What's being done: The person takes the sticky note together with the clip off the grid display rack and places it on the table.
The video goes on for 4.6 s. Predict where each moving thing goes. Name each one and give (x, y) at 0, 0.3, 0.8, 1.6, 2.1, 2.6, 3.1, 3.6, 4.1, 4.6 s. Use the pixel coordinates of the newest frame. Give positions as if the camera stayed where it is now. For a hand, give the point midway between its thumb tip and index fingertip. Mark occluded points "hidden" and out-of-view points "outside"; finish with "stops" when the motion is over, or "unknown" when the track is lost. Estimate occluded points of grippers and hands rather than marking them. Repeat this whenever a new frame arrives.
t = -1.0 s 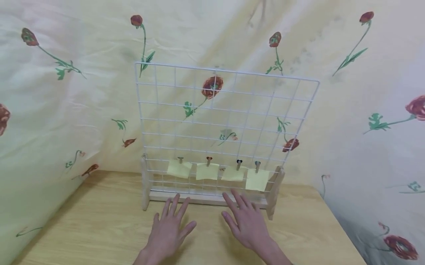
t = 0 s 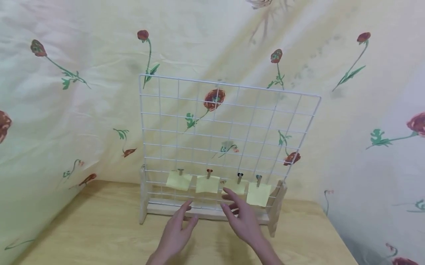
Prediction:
yellow sticky note: (207, 185) (207, 185) (207, 185) (207, 185) (200, 184) (200, 184) (199, 186) (197, 191) (188, 196) (176, 200)
wooden clip with red ornament: (209, 173) (209, 173) (209, 173) (209, 172) (209, 172) (211, 170) (211, 172) (219, 177) (225, 185) (233, 196)
left hand: (202, 208) (202, 202) (202, 195) (202, 190) (203, 190) (202, 190) (199, 191) (193, 195) (183, 201) (172, 207)
right hand: (229, 198) (225, 191) (218, 178) (214, 172) (214, 172) (216, 170) (216, 171) (223, 177) (229, 186) (238, 196)

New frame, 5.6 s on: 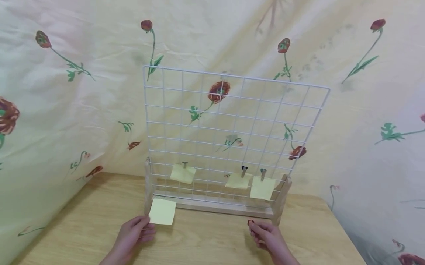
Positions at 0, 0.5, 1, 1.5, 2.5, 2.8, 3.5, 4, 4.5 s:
yellow sticky note: (162, 211) (156, 220) (154, 225) (154, 227) (156, 232) stops
wooden clip with red ornament: (251, 224) (258, 231) (262, 238) (263, 238) (261, 240) (262, 241) (262, 241) (262, 241) hidden
left hand: (156, 219) (148, 227) (145, 232) (144, 233) (141, 232) (143, 230) (159, 209) (169, 194) (175, 187)
right hand: (254, 225) (262, 232) (266, 240) (267, 239) (270, 237) (269, 234) (265, 212) (249, 197) (218, 187)

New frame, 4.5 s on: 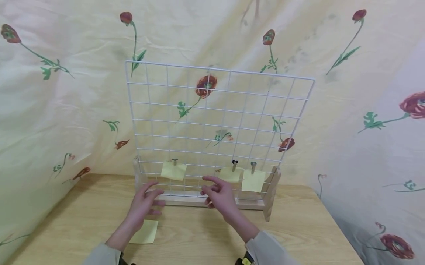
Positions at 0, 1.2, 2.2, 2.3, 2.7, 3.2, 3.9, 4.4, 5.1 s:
yellow sticky note: (173, 171) (169, 171) (169, 173) (169, 173) (170, 173) (174, 176) (173, 183) (171, 192) (171, 208)
wooden clip with green ornament: (175, 161) (175, 162) (175, 161) (175, 160) (177, 159) (181, 159) (196, 167) (208, 178) (228, 195)
left hand: (166, 185) (172, 178) (172, 179) (172, 180) (174, 180) (176, 182) (174, 192) (172, 202) (172, 216)
right hand: (209, 183) (183, 162) (181, 160) (181, 159) (183, 159) (187, 158) (202, 168) (213, 180) (234, 199)

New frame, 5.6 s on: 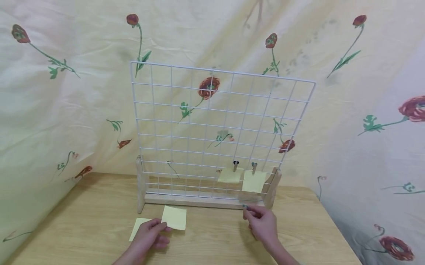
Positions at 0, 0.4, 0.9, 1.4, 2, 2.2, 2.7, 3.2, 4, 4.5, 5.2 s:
yellow sticky note: (174, 217) (174, 222) (176, 225) (174, 223) stops
wooden clip with green ornament: (245, 209) (256, 217) (265, 227) (265, 231) (264, 233) stops
left hand: (174, 225) (174, 229) (171, 233) (168, 232) (167, 229) (167, 227) (175, 220) (191, 208) (201, 204) (216, 193) (227, 181)
right hand: (251, 211) (262, 219) (271, 231) (273, 233) (274, 234) (274, 233) (268, 223) (259, 212) (251, 200) (246, 179) (245, 162)

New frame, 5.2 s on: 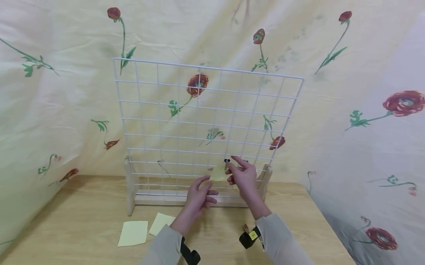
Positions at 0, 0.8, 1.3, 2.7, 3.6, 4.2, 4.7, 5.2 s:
yellow sticky note: (219, 174) (218, 174) (218, 173) (210, 189) (203, 209) (200, 218) (199, 222) (197, 224)
wooden clip with black ornament: (226, 163) (227, 163) (227, 162) (242, 179) (255, 203) (269, 218) (269, 224) (267, 227)
left hand: (218, 180) (220, 178) (220, 178) (208, 193) (199, 215) (198, 224) (201, 228) (198, 229)
right hand: (236, 160) (233, 160) (233, 160) (248, 179) (262, 202) (274, 218) (273, 225) (273, 228)

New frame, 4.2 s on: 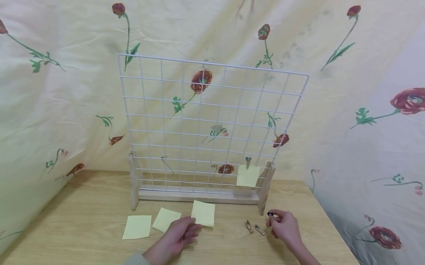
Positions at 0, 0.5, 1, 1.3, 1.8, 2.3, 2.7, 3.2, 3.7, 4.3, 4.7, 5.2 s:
wooden clip with black ornament: (271, 215) (271, 221) (269, 224) (268, 226) stops
left hand: (201, 220) (203, 224) (200, 225) (198, 222) (203, 214) (217, 198) (229, 192) (240, 185) (243, 183) (247, 182) stops
right hand: (276, 215) (276, 222) (275, 225) (273, 227) (273, 222) (268, 200) (261, 184) (254, 161) stops

